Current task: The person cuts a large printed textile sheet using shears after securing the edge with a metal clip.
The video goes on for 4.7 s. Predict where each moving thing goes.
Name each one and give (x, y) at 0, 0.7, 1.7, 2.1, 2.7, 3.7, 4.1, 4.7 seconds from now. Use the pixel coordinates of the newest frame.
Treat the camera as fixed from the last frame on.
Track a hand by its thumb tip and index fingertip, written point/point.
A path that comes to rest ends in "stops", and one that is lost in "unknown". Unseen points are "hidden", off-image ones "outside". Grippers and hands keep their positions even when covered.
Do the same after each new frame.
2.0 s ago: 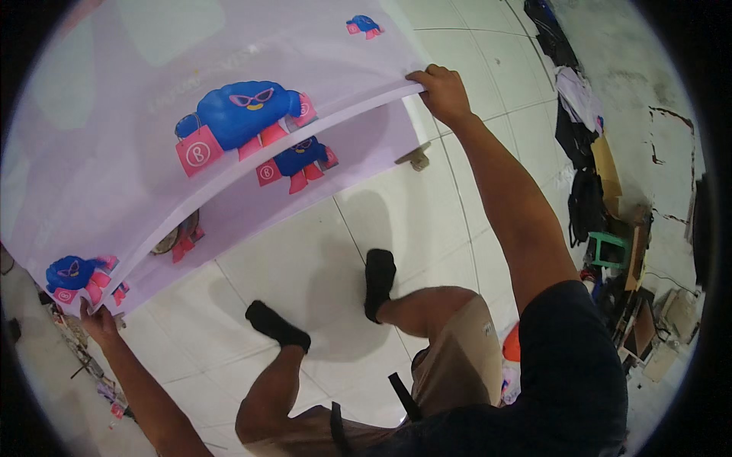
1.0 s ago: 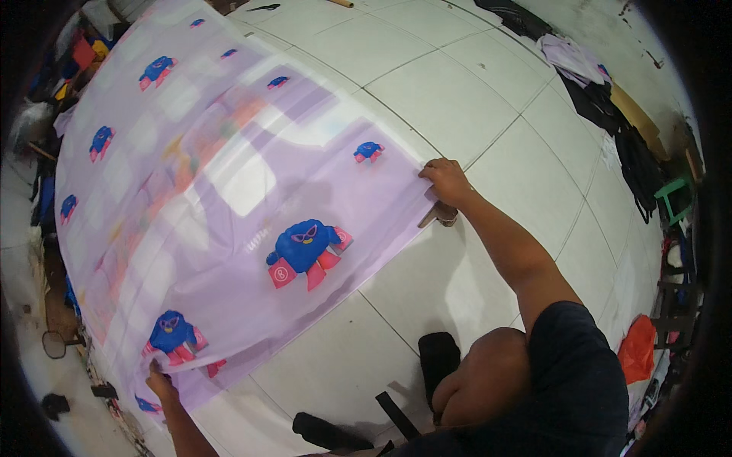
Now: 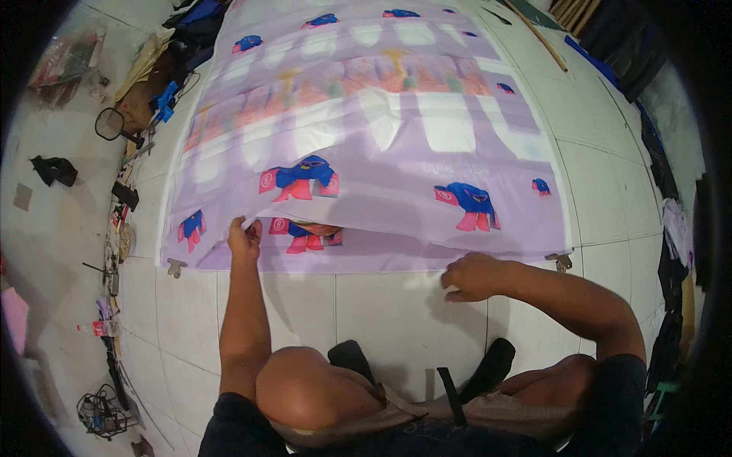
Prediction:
lilac printed textile sheet: (360, 120) (346, 121) (391, 132) (454, 140) (459, 189) (458, 189) (456, 186) (460, 183)
red cement-filled tin can: (315, 228) (298, 200) (414, 336) (428, 346) stops
left hand: (241, 216)/(244, 216) (218, 183)/(213, 182) (228, 221)/(208, 223) (466, 240)/(467, 233) (504, 263)/(505, 255) stops
right hand: (452, 299)/(451, 285) (293, 202)/(305, 191) (417, 363)/(413, 342) (554, 263)/(553, 257) (540, 259)/(539, 255) (544, 258)/(542, 253) (564, 261)/(561, 272) (568, 265)/(560, 272)

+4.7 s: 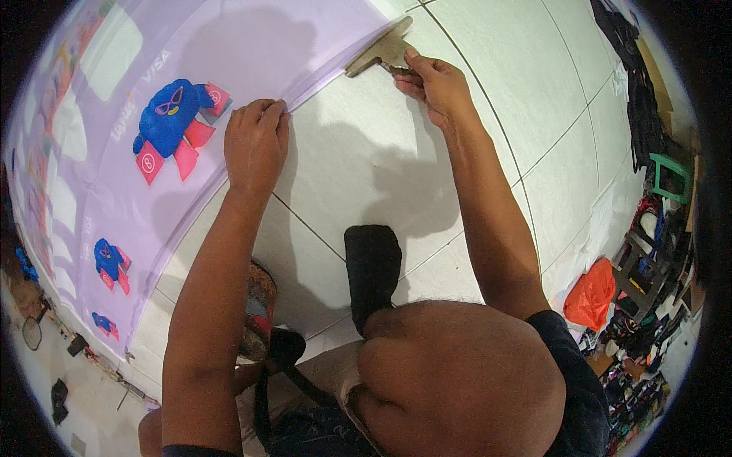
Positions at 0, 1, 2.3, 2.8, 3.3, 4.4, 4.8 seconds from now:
lilac printed textile sheet: (137, 114) (141, 111) (139, 112) (141, 104) (135, 103) (161, 150) (161, 150)
large metal bulldog clip: (385, 50) (381, 55) (356, 50) (362, 40) (346, 57) (313, 85) (313, 85)
left hand: (284, 115)/(279, 104) (285, 115)/(295, 93) (283, 119)/(297, 93) (286, 116)/(298, 94) (283, 117)/(297, 93) (134, 339)/(130, 336) (131, 303)/(119, 293)
right hand: (408, 49)/(406, 63) (404, 57)/(402, 71) (380, 49)/(381, 63) (384, 46)/(383, 60) (366, 57)/(369, 74) (234, 78)/(253, 69) (169, 123)/(167, 102)

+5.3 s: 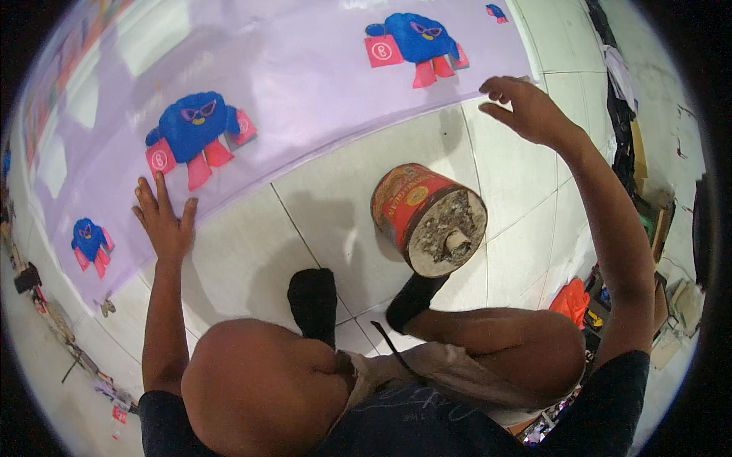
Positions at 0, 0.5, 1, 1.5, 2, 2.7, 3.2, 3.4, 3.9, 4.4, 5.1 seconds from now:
lilac printed textile sheet: (246, 74) (246, 74) (246, 74) (246, 74) (246, 74) (246, 74) (166, 48) (180, 62) (172, 127) (167, 141) (107, 173)
red cement-filled tin can: (429, 218) (429, 218) (429, 218) (432, 209) (368, 102) (322, 90) (335, 88) stops
left hand: (191, 199)/(157, 172) (200, 235)/(193, 212) (209, 243)/(194, 215) (215, 236)/(197, 211) (216, 237)/(194, 211) (142, 252)/(129, 247) (94, 286)/(103, 286) (99, 275)/(104, 281) (82, 294)/(83, 285) (96, 289)/(86, 292) (102, 294)/(115, 295)
right hand: (485, 106)/(485, 90) (415, 123)/(396, 106) (413, 126)/(402, 104) (449, 232)/(464, 207) (401, 90)/(427, 76) (317, 56)/(333, 19) (164, 203)/(153, 178) (166, 218)/(152, 205) (172, 223)/(156, 207) (182, 228)/(160, 229) (181, 233)/(162, 223)

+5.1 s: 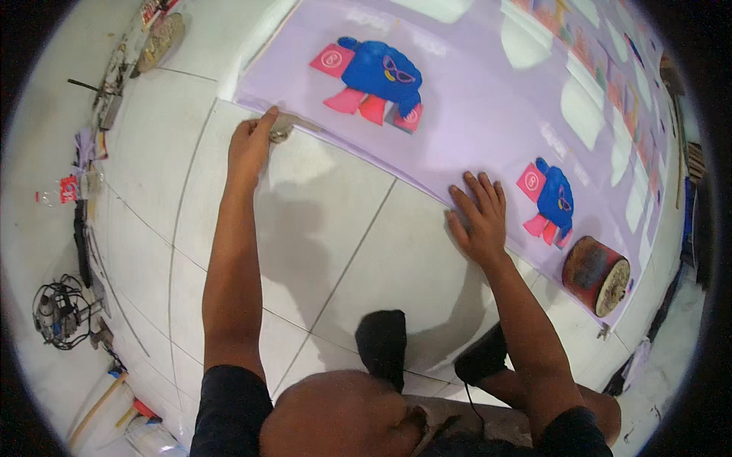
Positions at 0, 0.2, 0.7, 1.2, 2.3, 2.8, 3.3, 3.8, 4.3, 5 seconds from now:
lilac printed textile sheet: (492, 97) (492, 97) (492, 97) (492, 97) (492, 97) (496, 78) (489, 79) (497, 74) (500, 99) (498, 106)
large metal bulldog clip: (284, 127) (276, 128) (281, 127) (281, 127) (273, 156) (272, 175) stops
left hand: (274, 111)/(265, 128) (279, 121)/(260, 124) (272, 120)/(262, 121) (274, 116)/(264, 121) (265, 156)/(258, 155) (263, 105)/(254, 90) (265, 107)/(254, 88) (261, 106)/(243, 84) (255, 104)/(248, 88) (254, 104)/(246, 86)
right hand: (449, 213)/(453, 189) (450, 214)/(457, 198) (459, 205)/(459, 194) (456, 209)/(459, 195) (453, 218)/(459, 195) (452, 222)/(460, 196) (456, 223)/(459, 196) (456, 224)/(460, 197) (464, 215)/(467, 201) (465, 215)/(465, 204)

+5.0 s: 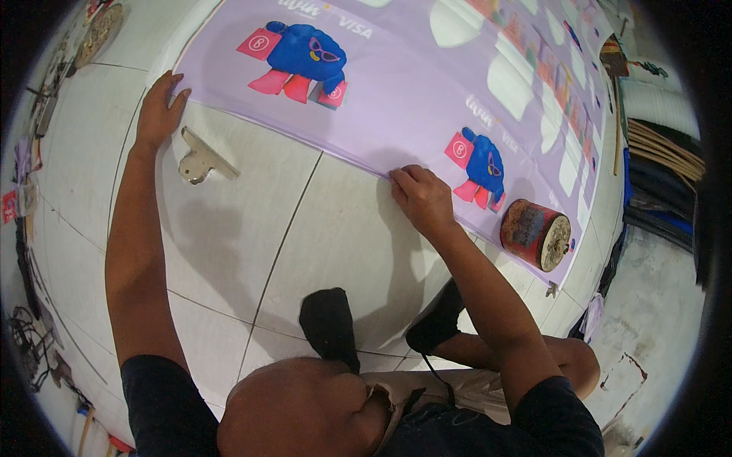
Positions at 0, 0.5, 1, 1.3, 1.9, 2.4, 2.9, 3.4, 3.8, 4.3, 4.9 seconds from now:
large metal bulldog clip: (201, 159) (201, 159) (201, 159) (201, 159) (220, 178) (309, 203) (329, 199) (348, 190) (315, 148) (238, 108) (226, 112)
left hand: (185, 90)/(178, 72) (185, 90)/(179, 73) (185, 93)/(179, 76) (182, 92)/(170, 78) (206, 179)/(214, 193) (310, 210)/(293, 195) (321, 206)/(309, 205) (330, 194)/(323, 200) (296, 155)/(291, 161) (226, 118)/(231, 126) (205, 124)/(201, 141)
right hand: (397, 187)/(397, 175) (395, 189)/(397, 180) (359, 174)/(357, 151) (356, 178)/(354, 153) (353, 179)/(353, 154) (355, 178)/(354, 153) (362, 180)/(356, 153) (366, 177)/(355, 152) (370, 175)/(354, 152) (371, 176)/(354, 152) (365, 178)/(349, 153)

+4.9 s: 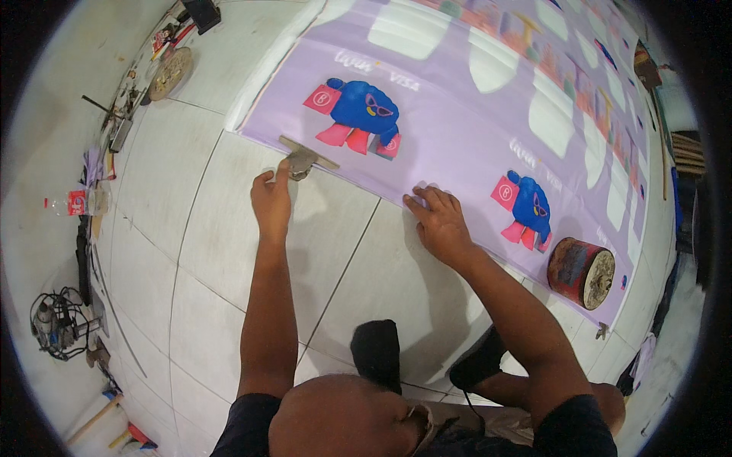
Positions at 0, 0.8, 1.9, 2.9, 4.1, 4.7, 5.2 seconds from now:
lilac printed textile sheet: (480, 114) (480, 114) (480, 114) (480, 114) (480, 114) (480, 114) (614, 109)
left hand: (285, 166)/(281, 180) (414, 348)/(381, 319) outside unknown
right hand: (425, 221)/(410, 199) (578, 306)/(571, 288) outside outside unknown

